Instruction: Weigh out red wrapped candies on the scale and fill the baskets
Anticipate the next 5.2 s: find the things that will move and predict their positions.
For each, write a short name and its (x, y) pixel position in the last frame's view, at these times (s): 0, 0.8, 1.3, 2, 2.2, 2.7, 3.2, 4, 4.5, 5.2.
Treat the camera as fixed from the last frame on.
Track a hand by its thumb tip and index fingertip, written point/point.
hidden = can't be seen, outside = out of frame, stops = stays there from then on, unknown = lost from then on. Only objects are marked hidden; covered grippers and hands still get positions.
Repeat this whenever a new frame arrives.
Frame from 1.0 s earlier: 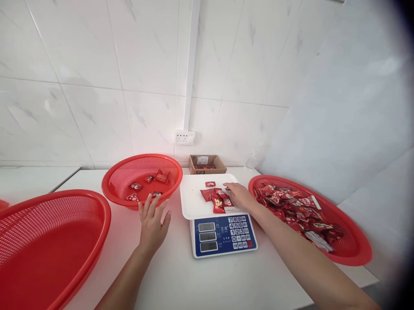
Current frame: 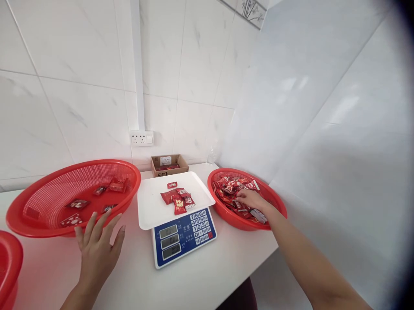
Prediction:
small red wrapped candy: (238, 199) (194, 188) hidden hidden hidden hidden hidden hidden hidden hidden
right hand: (237, 199)/(236, 200) (191, 190)/(192, 190) (165, 198)/(166, 188) (216, 195)/(215, 190) (227, 199)/(227, 194) (225, 210)/(219, 204) (227, 208)/(220, 210) (233, 202)/(232, 203) unknown

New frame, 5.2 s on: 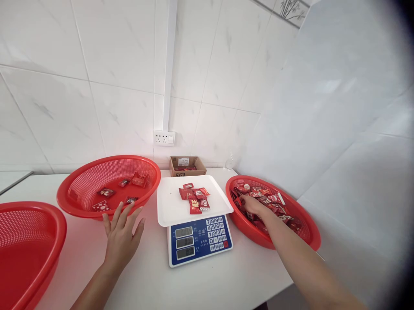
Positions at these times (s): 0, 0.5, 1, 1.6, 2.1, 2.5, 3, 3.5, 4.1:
red and orange wrapped candy: hidden hidden hidden hidden hidden (248, 192) (200, 194) (204, 193) (204, 193)
right hand: (241, 207)/(237, 204) (235, 204)/(235, 206) (241, 199)/(244, 203) (240, 202)/(242, 204) (242, 205)/(237, 203) (247, 190)/(244, 186) (203, 190)/(201, 189) (237, 207)/(235, 203) (244, 219)/(244, 217)

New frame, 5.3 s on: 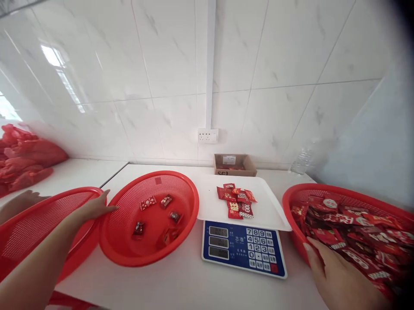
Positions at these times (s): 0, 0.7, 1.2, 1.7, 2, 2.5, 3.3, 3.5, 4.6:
red plastic basket: (45, 228) (143, 176) (156, 175) (160, 177) stops
handful of red wrapped candies: (230, 197) (230, 197) (230, 197) (230, 197) (230, 197) (233, 198) (193, 170) (170, 169) (164, 188)
left hand: (116, 204)/(108, 189) (117, 193)/(140, 186) (151, 193)/(155, 190) (190, 200)/(193, 186) (242, 222)/(241, 189) (254, 214)/(247, 197) (198, 165)/(198, 162) (178, 167)/(176, 164) (250, 192)/(244, 193)

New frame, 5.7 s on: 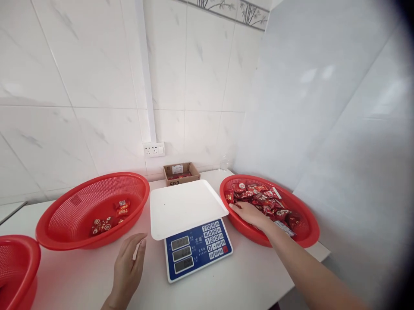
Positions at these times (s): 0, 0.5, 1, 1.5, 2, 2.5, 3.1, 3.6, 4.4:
pair of red wrapped candies: hidden (253, 199) (205, 197) (186, 210) (182, 210) (190, 207) stops
bunch of red wrapped candies: hidden hidden hidden hidden hidden hidden hidden (248, 201) (211, 198)
right hand: (233, 205)/(234, 211) (252, 197)/(255, 201) (210, 193)/(209, 197) (198, 198)/(197, 197) (176, 215)/(170, 210) (226, 195)/(224, 186) (246, 224)/(237, 212) (249, 203)/(248, 195) (202, 195)/(204, 191)

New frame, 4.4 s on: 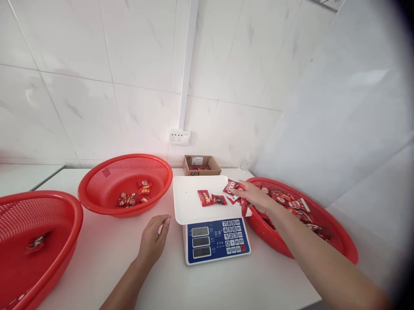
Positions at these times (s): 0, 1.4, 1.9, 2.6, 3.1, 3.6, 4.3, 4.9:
pair of red wrapped candies: (212, 199) (212, 199) (212, 199) (212, 199) (212, 199) (212, 199) (212, 199) (202, 199)
bunch of red wrapped candies: (235, 194) (217, 195) (215, 195) (214, 194) (212, 194) (210, 195) (210, 197) (212, 194)
right hand: (229, 190)/(229, 186) (222, 186)/(221, 190) (220, 201)/(217, 197) (220, 174)/(220, 173) (220, 189)/(213, 180) (216, 192)/(212, 173) (220, 203)/(215, 194) (196, 196)/(195, 189)

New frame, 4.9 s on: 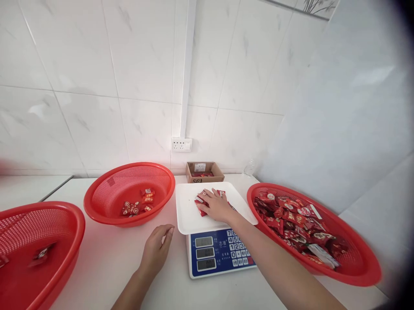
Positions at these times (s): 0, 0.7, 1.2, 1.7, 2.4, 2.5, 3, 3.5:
red and white wrapped candy: hidden hidden hidden (291, 224) (270, 206) (241, 203) (218, 208) (218, 208)
right hand: (198, 204)/(197, 196) (228, 191)/(228, 184) unknown

